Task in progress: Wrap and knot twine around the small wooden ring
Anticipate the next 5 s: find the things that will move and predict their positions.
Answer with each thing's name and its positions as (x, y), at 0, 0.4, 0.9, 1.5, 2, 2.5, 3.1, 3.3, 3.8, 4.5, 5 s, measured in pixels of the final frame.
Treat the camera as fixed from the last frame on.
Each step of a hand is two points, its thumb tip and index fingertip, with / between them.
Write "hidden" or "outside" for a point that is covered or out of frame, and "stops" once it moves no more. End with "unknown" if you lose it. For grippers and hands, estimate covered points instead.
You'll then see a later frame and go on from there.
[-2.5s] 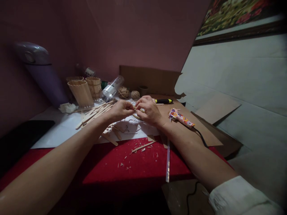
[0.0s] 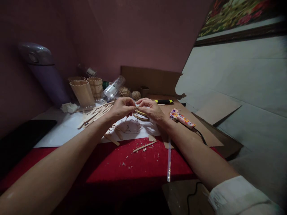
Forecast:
left hand: (136, 110)/(136, 109) (136, 110)/(136, 109) (135, 112)/(136, 111) (136, 109)/(135, 108) (136, 109)/(136, 110) (134, 110)/(135, 112) (138, 110)/(138, 111) (135, 109)/(136, 110) (133, 109)/(136, 110) (135, 102)/(135, 101) (136, 105)/(135, 109)

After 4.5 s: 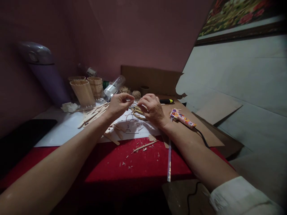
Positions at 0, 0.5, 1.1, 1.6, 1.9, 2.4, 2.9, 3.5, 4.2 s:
left hand: (135, 102)/(136, 101) (137, 105)/(136, 108) (138, 107)/(136, 109) stops

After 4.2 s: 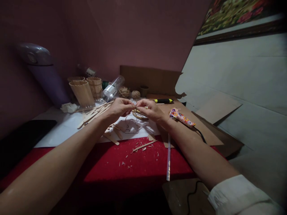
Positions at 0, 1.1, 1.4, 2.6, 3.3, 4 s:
piece of jute twine: (135, 107) (135, 107) (135, 107) (136, 107) (136, 101) (138, 101)

